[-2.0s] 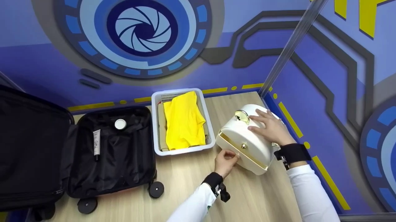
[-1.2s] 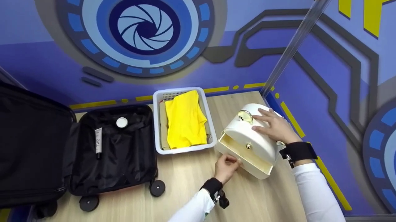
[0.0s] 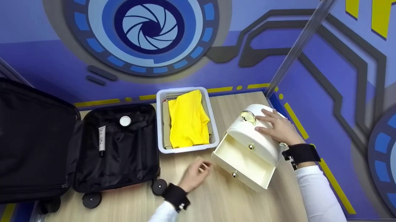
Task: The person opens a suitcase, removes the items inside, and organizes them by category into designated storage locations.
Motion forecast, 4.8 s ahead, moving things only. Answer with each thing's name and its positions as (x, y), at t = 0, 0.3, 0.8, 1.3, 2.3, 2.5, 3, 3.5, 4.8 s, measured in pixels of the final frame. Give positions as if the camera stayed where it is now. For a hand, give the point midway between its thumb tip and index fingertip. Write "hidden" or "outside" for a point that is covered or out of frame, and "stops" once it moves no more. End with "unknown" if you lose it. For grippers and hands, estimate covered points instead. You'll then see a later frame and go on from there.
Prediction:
small round white jar: (125, 121) (125, 121) (126, 119) (126, 119) (137, 113) (155, 116) (205, 139) (239, 154) hidden
left hand: (212, 168) (178, 146) (141, 122) (133, 121) (142, 114) (159, 118) (211, 142) (244, 156) (246, 166)

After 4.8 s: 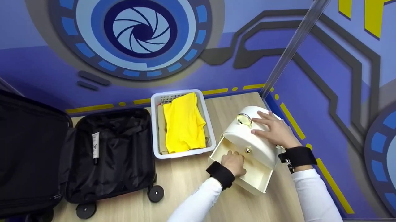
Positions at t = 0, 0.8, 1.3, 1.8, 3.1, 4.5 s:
upper cream drawer with gold knob: (246, 169) (246, 169) (246, 169) (241, 167) (243, 157) (243, 157)
left hand: (244, 169) (224, 157) (215, 173) (231, 178) (236, 163) (238, 165)

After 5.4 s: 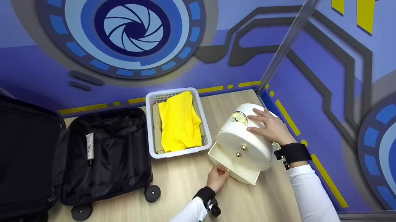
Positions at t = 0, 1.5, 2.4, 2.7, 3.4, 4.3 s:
white cosmetic tube with black cap: (90, 147) (90, 147) (91, 141) (93, 144) (90, 134) (200, 146)
left hand: (229, 173) (169, 166) (103, 150) (97, 151) (93, 142) (201, 150)

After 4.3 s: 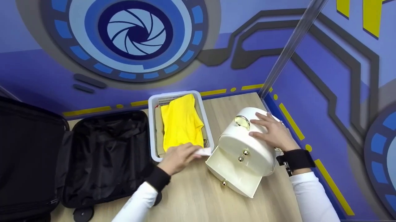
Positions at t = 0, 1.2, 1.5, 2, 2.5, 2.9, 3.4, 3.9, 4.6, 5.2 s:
lower cream drawer with gold knob: (233, 173) (233, 173) (233, 173) (233, 173) (233, 173) (233, 173) (233, 173) (233, 172) (235, 169) (237, 165)
white cosmetic tube with black cap: (200, 152) (233, 180) (228, 173) stops
left hand: (203, 154) (235, 179) (235, 170) (220, 180) (224, 186) (226, 185) (226, 182) (227, 179) (230, 175) (235, 167)

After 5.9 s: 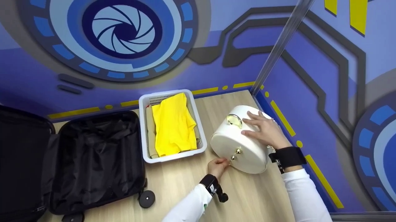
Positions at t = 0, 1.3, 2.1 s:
white cosmetic organizer box with gold fittings: (241, 139) (246, 137) (231, 110)
left hand: (230, 163) (141, 175) (130, 184)
right hand: (245, 128) (230, 148) (224, 118)

